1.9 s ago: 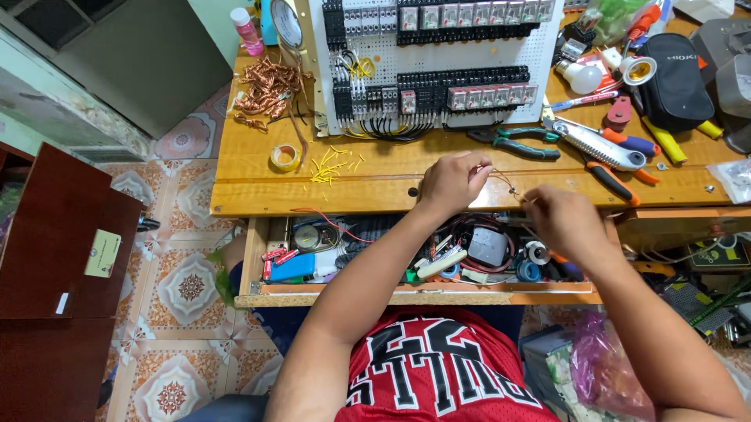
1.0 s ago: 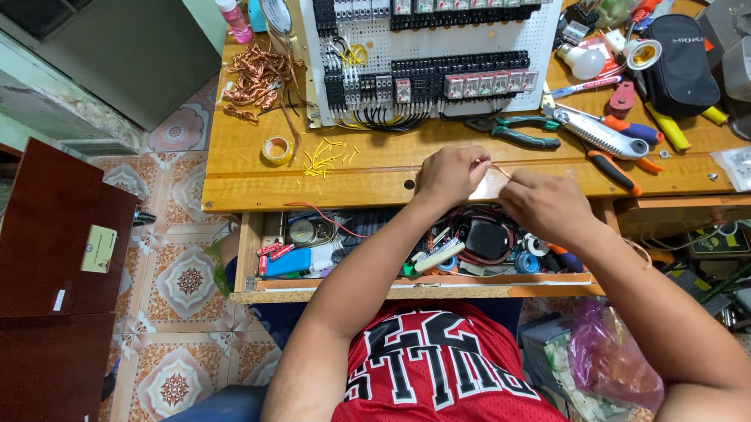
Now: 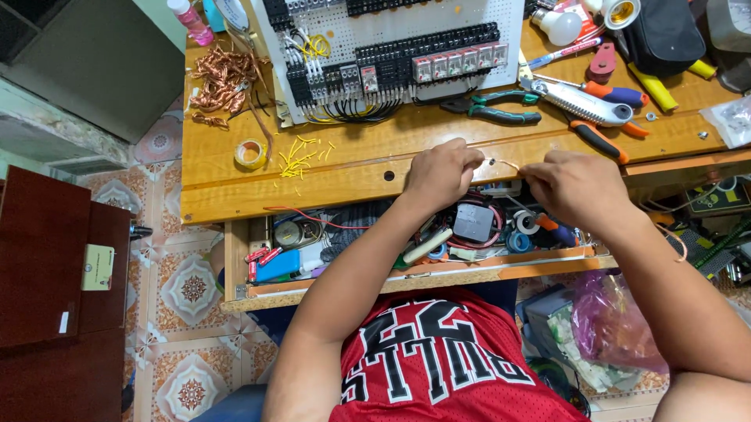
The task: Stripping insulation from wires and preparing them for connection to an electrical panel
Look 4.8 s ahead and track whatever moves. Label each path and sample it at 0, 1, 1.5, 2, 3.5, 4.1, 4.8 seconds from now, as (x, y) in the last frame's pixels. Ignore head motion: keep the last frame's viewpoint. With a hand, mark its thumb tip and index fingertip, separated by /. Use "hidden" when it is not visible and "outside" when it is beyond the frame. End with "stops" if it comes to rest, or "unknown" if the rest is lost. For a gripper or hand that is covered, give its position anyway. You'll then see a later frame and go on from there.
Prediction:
thin red wire: (356, 227) (340, 231) (339, 230) (344, 234) (346, 228) (338, 228) (337, 235)
long copper strand: (516, 168) (486, 156) (505, 165) (469, 162) (479, 170) (470, 150) (533, 148)
left hand: (470, 167)/(481, 163) (463, 173)/(468, 168) (461, 171)/(468, 165) (459, 169)/(463, 165) (471, 174)/(472, 180) (464, 156)/(463, 161) (460, 172)/(452, 173)
right hand: (528, 180)/(522, 171) (481, 134)/(478, 129) (514, 175)/(518, 171) (474, 163)/(476, 157) (464, 212)/(462, 181) (472, 148)/(457, 136) (585, 110)/(583, 132)

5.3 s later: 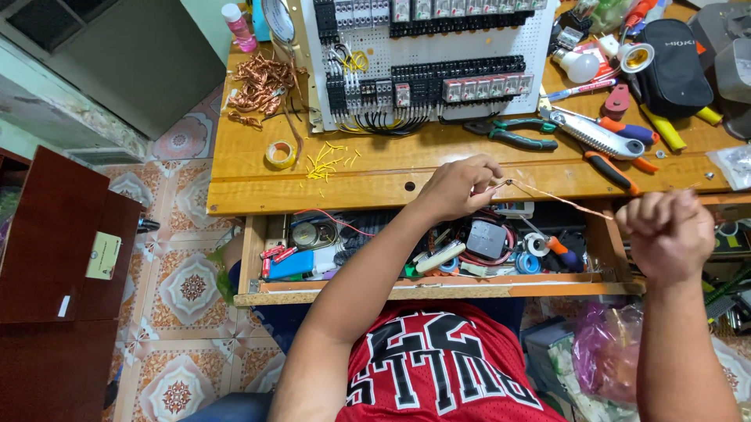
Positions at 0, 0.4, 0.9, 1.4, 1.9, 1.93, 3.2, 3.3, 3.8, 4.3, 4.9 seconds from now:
thin red wire: (359, 231) (357, 232) (357, 231) (362, 232) (368, 230) (369, 230) (484, 181) (488, 182) (491, 181) (491, 184) (485, 173)
long copper strand: (569, 203) (569, 215) (534, 213) (518, 185) (508, 182) (508, 180) (506, 181) (511, 182) (513, 197) (551, 234) (581, 213)
left hand: (490, 193)/(473, 198) (479, 197)/(473, 194) (474, 197)/(477, 200) (490, 197)/(489, 194) (496, 192)/(475, 192) (496, 192)/(475, 191) (482, 184)/(462, 184) (482, 186)/(463, 185) (490, 179)/(486, 179) (489, 179)/(488, 180) (490, 170)/(494, 172)
right hand: (685, 192)/(665, 228) (670, 292)/(648, 281) (564, 206)/(561, 180) (530, 191)/(519, 179) (518, 177)/(518, 171) (517, 176)/(518, 170) (508, 175)/(510, 168) (514, 176)/(517, 169) (520, 207)/(516, 204) (536, 201)/(536, 169) (488, 183)/(489, 178)

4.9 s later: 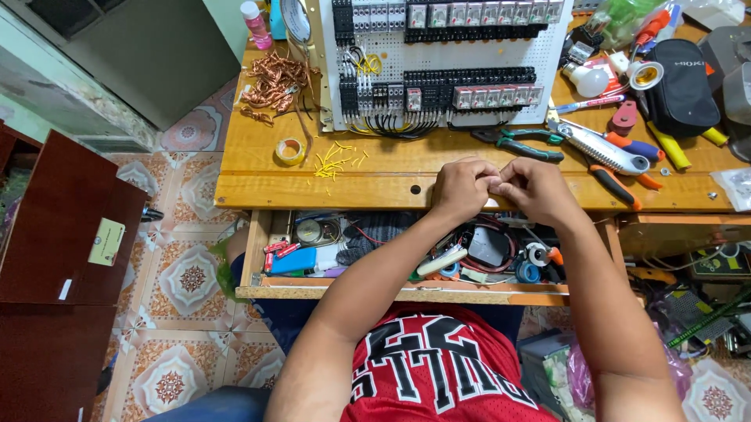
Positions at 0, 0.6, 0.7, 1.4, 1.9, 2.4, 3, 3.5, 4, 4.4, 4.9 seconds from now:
thin red wire: (493, 178) (485, 183) (486, 183) (485, 188) (476, 187) (476, 189) (493, 188) (439, 224) (443, 224) (437, 227) (436, 232)
long copper strand: (587, 223) (592, 222) (595, 222) (594, 223) (591, 225) (599, 222) stops
left hand: (498, 176)/(502, 178) (482, 183)/(483, 176) (481, 185)/(480, 183) (480, 193)/(478, 191) (478, 191)/(476, 190) (477, 191)/(475, 188) (497, 195)/(494, 187) (496, 202)/(490, 188) (498, 203)/(488, 197) (500, 200)/(502, 190) (495, 200)/(499, 194)

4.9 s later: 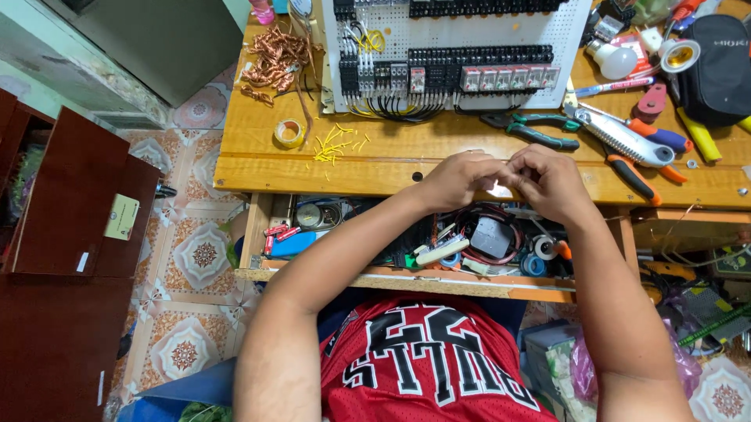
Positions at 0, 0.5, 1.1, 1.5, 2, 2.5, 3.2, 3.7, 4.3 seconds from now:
thin red wire: (437, 223) (423, 216) (439, 220) (463, 217) (506, 178) (477, 212) (481, 217) (484, 219) (488, 221)
small yellow sleeve: hidden (330, 136) (475, 171) hidden hidden hidden hidden hidden hidden
left hand: (500, 191)/(503, 185) (343, 139)/(345, 133) (481, 179)/(483, 170) (491, 186)/(488, 186) (505, 175)/(507, 169) (506, 194)/(508, 186) (507, 197)/(500, 191) (512, 193)/(518, 179) (511, 190)/(524, 170)
right hand: (505, 176)/(509, 175) (498, 179)/(502, 176) (500, 179)/(503, 175) (503, 186)/(503, 178) (508, 182)/(516, 160) (507, 188)/(511, 168) (512, 187)/(514, 169) (510, 186)/(515, 165) (509, 183)/(520, 161)

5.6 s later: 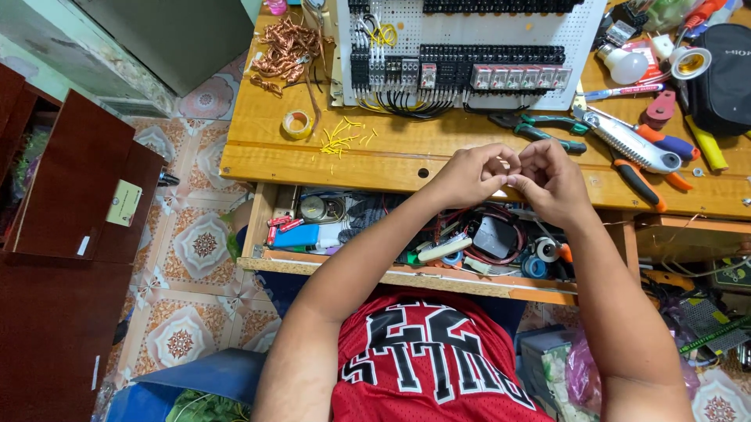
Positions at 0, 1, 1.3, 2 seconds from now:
thin red wire: (505, 176) (497, 172) (494, 169) (447, 170)
left hand: (504, 181)/(519, 167) (495, 169)/(494, 171) (490, 169)/(488, 171) (406, 164)/(404, 165)
right hand: (506, 179)/(517, 158) (500, 182)/(500, 166) (499, 182)/(498, 167) (489, 181)/(488, 174)

